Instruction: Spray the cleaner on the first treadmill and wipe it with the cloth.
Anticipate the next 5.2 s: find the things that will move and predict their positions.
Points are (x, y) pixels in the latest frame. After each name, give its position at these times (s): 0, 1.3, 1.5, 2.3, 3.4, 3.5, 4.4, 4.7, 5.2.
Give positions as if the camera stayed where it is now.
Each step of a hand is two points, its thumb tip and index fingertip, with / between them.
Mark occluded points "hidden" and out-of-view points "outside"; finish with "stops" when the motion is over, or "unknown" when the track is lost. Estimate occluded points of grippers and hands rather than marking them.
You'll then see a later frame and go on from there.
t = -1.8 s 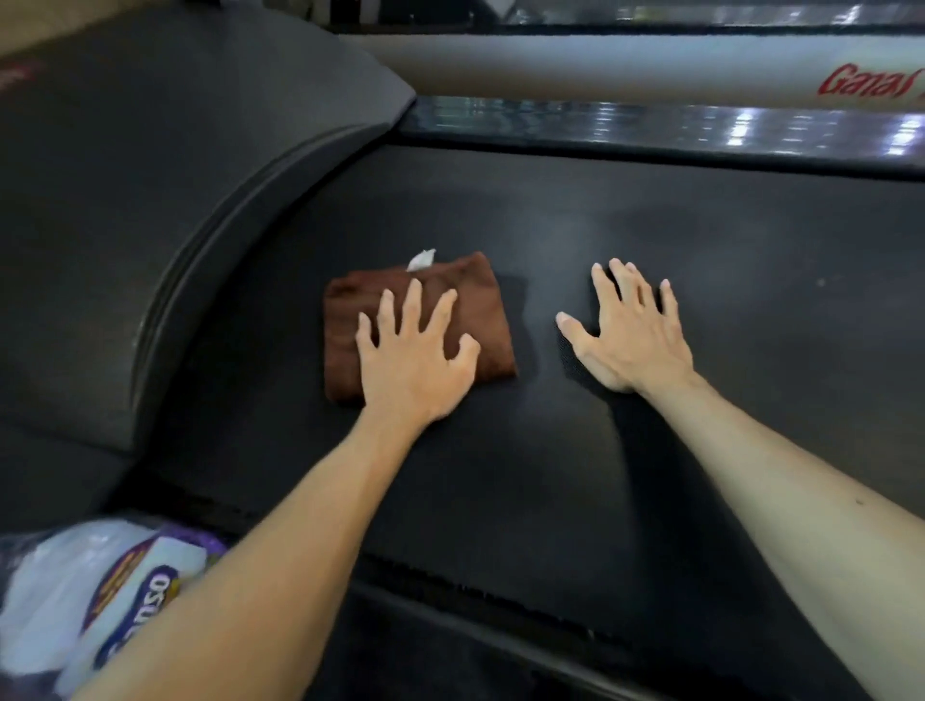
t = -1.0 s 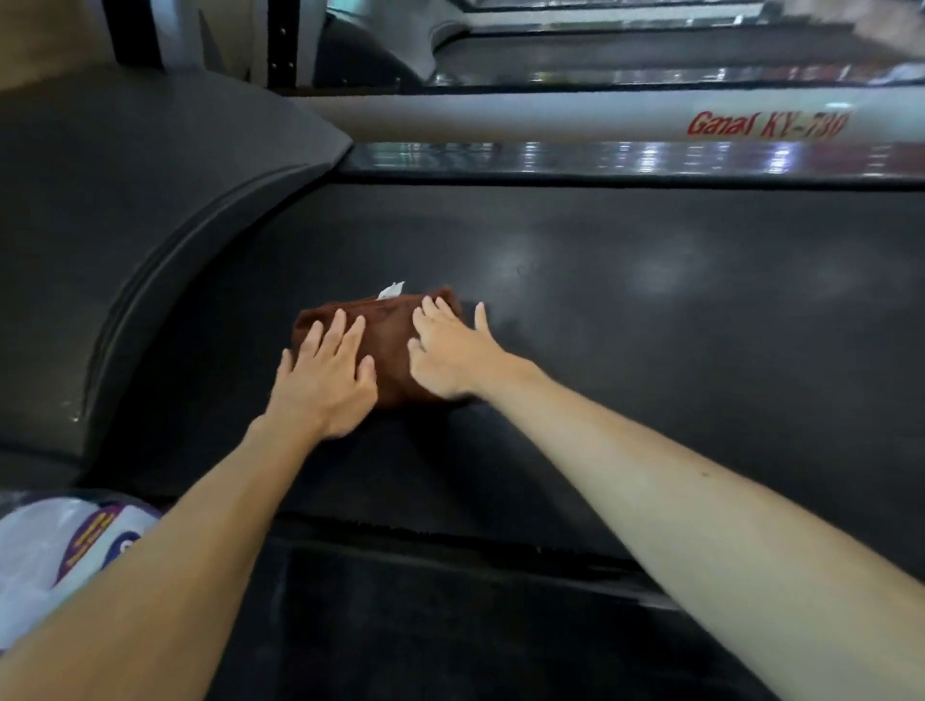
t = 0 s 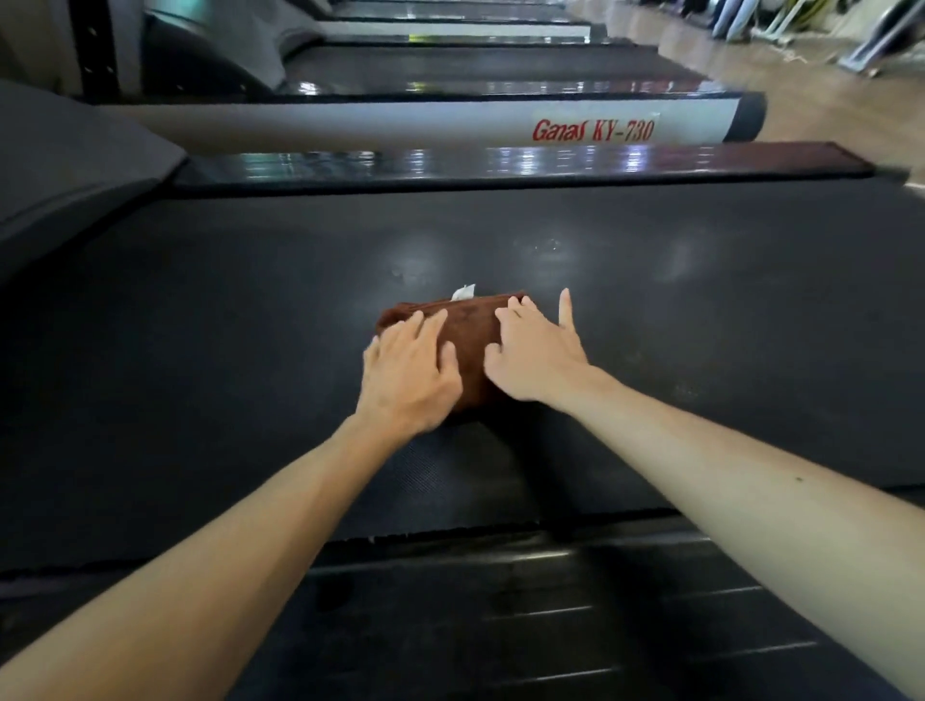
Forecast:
folded brown cloth: (462, 356) (448, 313) (447, 312) (444, 304) (442, 306) (443, 307) (403, 249) (386, 266) (390, 264)
left hand: (449, 342)/(438, 307) (293, 345)/(272, 311) (294, 343)/(274, 312) (291, 357)/(270, 312) stops
right hand: (497, 342)/(507, 315) (400, 301)/(452, 257) (398, 304)/(451, 257) (395, 295)/(451, 257) (403, 302)/(455, 261) (403, 304)/(456, 262) (346, 240)/(402, 209) (332, 263)/(373, 229) (338, 263)/(379, 227)

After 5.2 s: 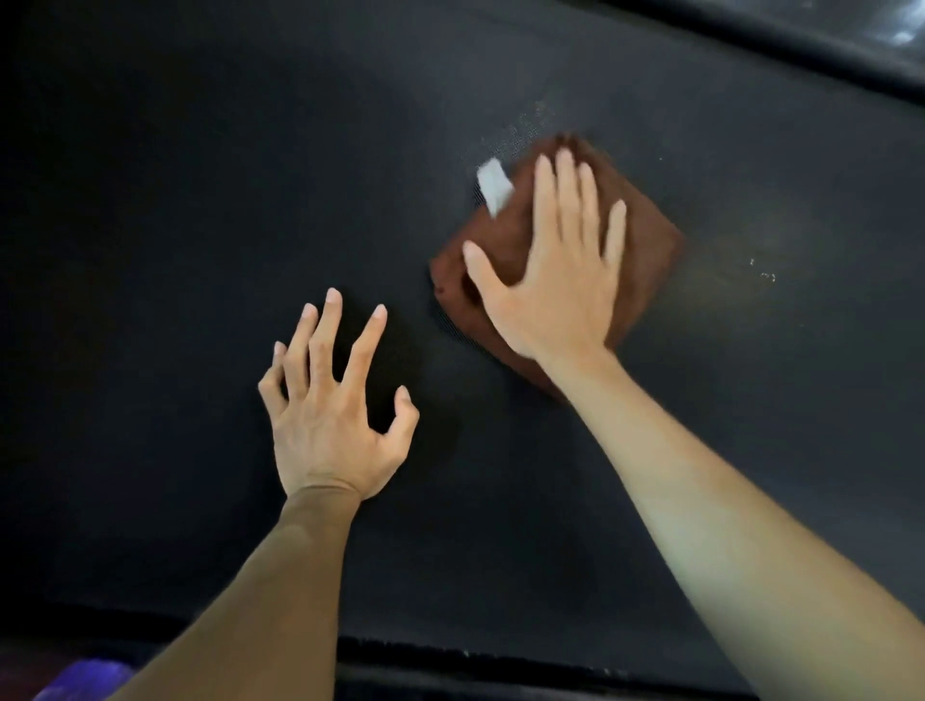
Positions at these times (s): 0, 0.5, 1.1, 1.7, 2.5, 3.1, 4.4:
folded brown cloth: (556, 262) (589, 290) (544, 150) (515, 134) (634, 155) (613, 131) (466, 121)
left hand: (393, 390)/(368, 311) (389, 273)/(348, 181) (377, 236)/(343, 151) (371, 238)/(342, 153) (369, 231)/(343, 153) (366, 234)/(341, 155) (356, 223)/(338, 149)
right hand: (479, 236)/(561, 159) (509, 248)/(603, 185) (466, 95)/(561, 26) (428, 99)/(501, 22) (578, 78)/(675, 43) (542, 70)/(635, 16) (447, 109)/(492, 22)

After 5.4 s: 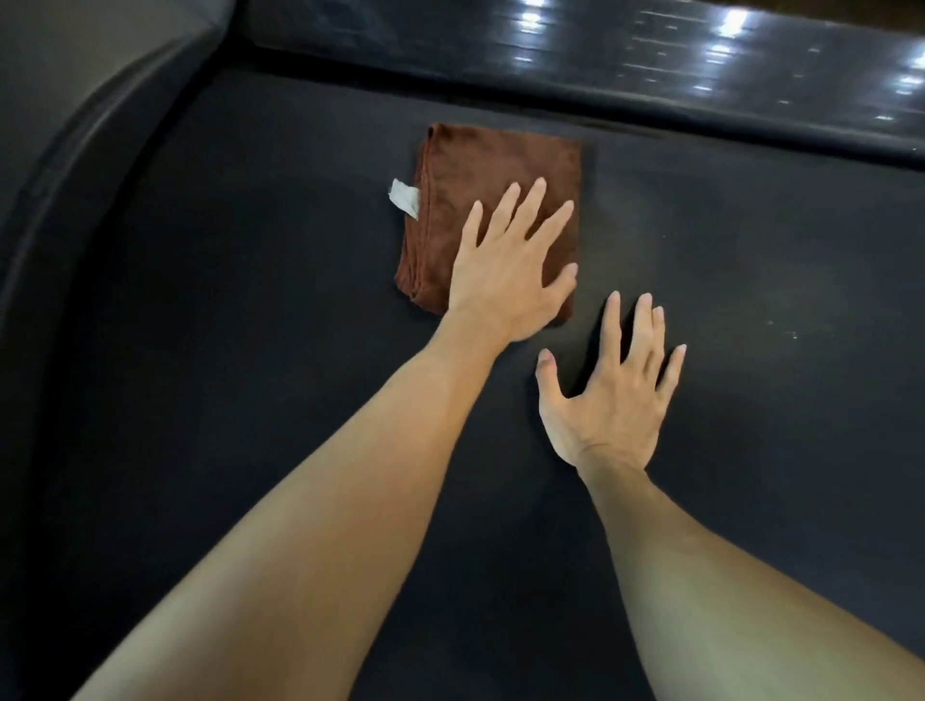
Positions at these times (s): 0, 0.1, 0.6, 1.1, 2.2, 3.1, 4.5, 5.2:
folded brown cloth: (493, 224) (489, 219) (393, 245) (286, 220) (322, 165) (374, 235) (367, 480) (363, 480)
left hand: (568, 266)/(564, 203) (557, 263)/(554, 192) (474, 273)/(440, 201) (372, 231)/(326, 172) (402, 191)/(364, 128) (452, 274)/(431, 197) (359, 445)/(356, 381) (346, 441)/(349, 383)
right hand: (550, 349)/(626, 295) (549, 351)/(623, 296) (548, 351)/(620, 295) (548, 351)/(623, 295) (549, 352)/(621, 296) (548, 353)/(622, 296) (550, 354)/(625, 303) (388, 475)/(405, 401)

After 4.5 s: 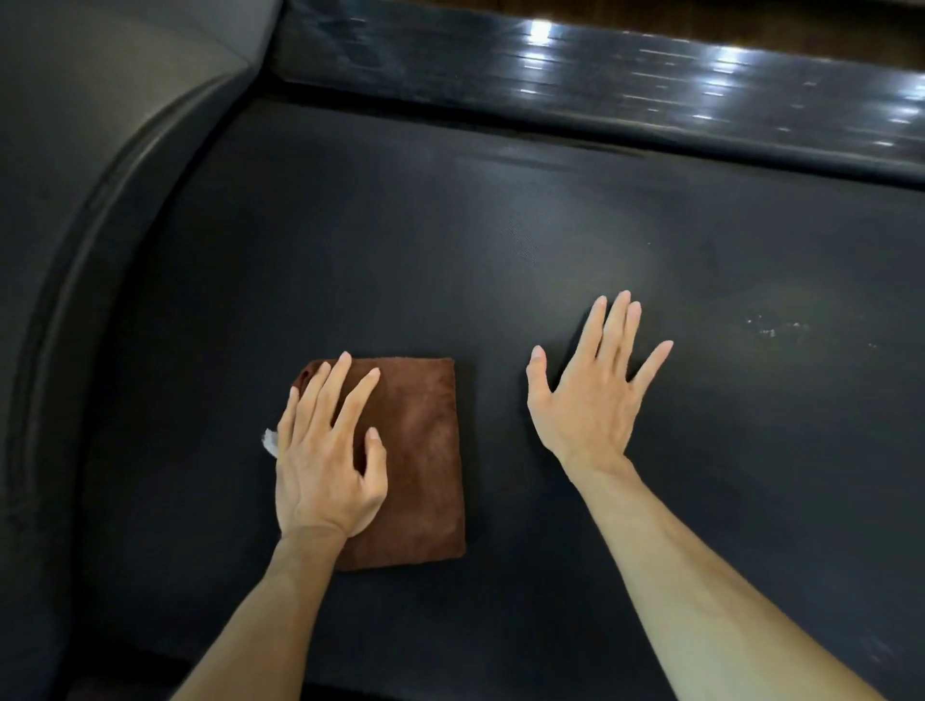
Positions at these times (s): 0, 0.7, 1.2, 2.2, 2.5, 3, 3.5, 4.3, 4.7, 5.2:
folded brown cloth: (376, 463) (372, 461) (382, 461) (620, 387) (633, 497) (660, 602) (801, 648) (841, 627) (846, 569) (830, 615)
left hand: (369, 429)/(367, 372) (357, 426)/(361, 374) (365, 421)/(365, 364) (647, 370)/(632, 294) (668, 491)/(653, 412) (699, 610)/(685, 526) (795, 683)/(774, 559) (694, 543)/(691, 464) (674, 525)/(671, 459) (677, 529)/(669, 456)
right hand: (544, 349)/(612, 302) (395, 457)/(411, 390) (408, 450)/(414, 388) (658, 368)/(674, 313) (674, 490)/(688, 432) (709, 606)/(720, 548) (877, 645)/(882, 558) (767, 589)/(827, 532) (776, 529)/(839, 485) (752, 572)/(824, 528)

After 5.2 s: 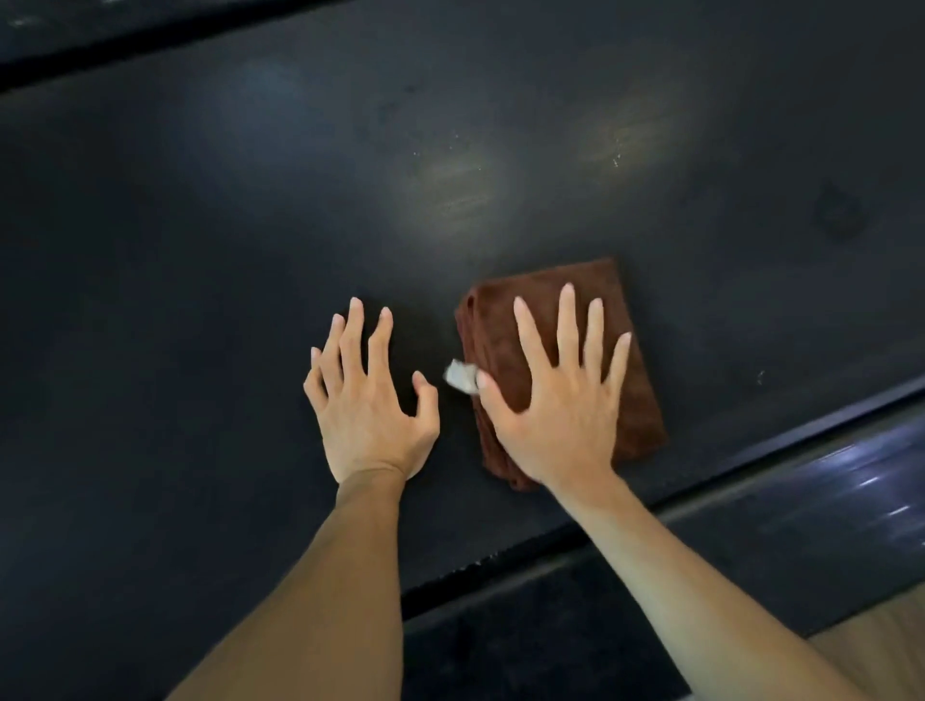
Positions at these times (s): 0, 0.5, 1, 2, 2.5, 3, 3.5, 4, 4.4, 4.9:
folded brown cloth: (559, 371) (583, 390) (583, 327) (583, 324) (578, 324) (574, 318) (547, 281) (519, 223) (453, 178) (468, 177)
left hand: (413, 373)/(377, 314) (414, 373)/(378, 315) (414, 372)/(377, 313) (417, 370)/(379, 313) (413, 372)/(373, 313) (416, 369)/(373, 311) (413, 372)/(358, 313) stops
right hand: (490, 373)/(531, 301) (519, 402)/(549, 324) (516, 328)/(555, 258) (513, 329)/(548, 254) (511, 331)/(547, 255) (501, 347)/(522, 258) (490, 324)/(492, 238) (466, 263)/(462, 182) (398, 214)/(394, 140) (407, 203)/(409, 136)

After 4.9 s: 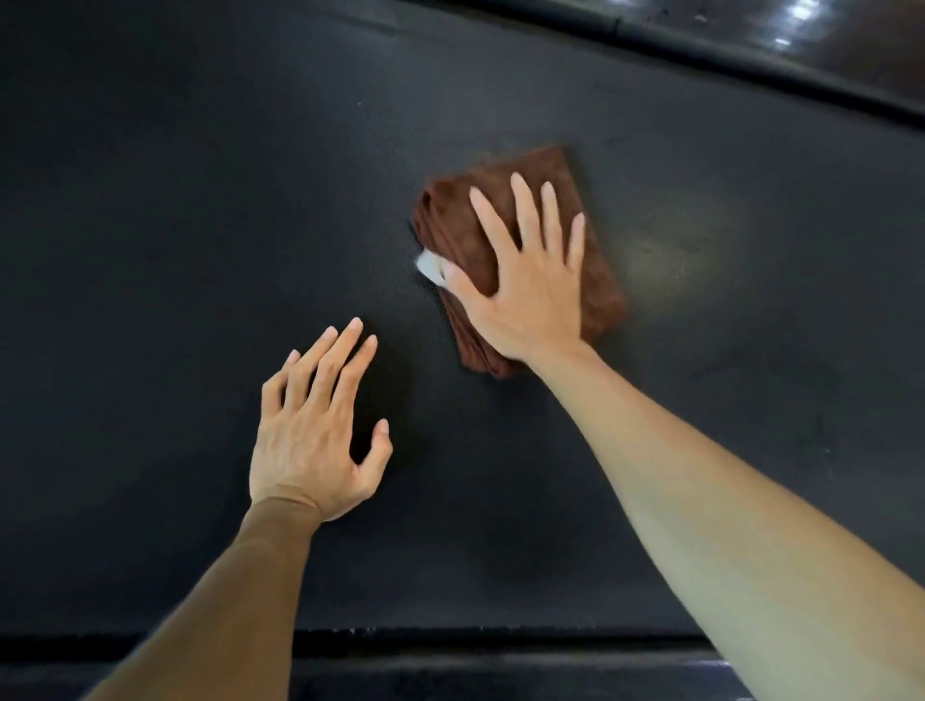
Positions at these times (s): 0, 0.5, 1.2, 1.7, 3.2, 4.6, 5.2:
folded brown cloth: (520, 262) (542, 296) (535, 253) (559, 260) (503, 127) (601, 371) (624, 504)
left hand: (379, 421)/(359, 338) (380, 420)/(360, 340) (383, 420)/(366, 341) (390, 402)/(369, 322) (388, 393)/(366, 308) (406, 383)/(386, 310) (503, 464)/(490, 370)
right hand: (452, 258)/(486, 192) (477, 294)/(508, 226) (463, 237)/(504, 179) (488, 248)/(546, 186) (428, 110)/(462, 63) (550, 358)/(580, 295) (568, 483)/(605, 411)

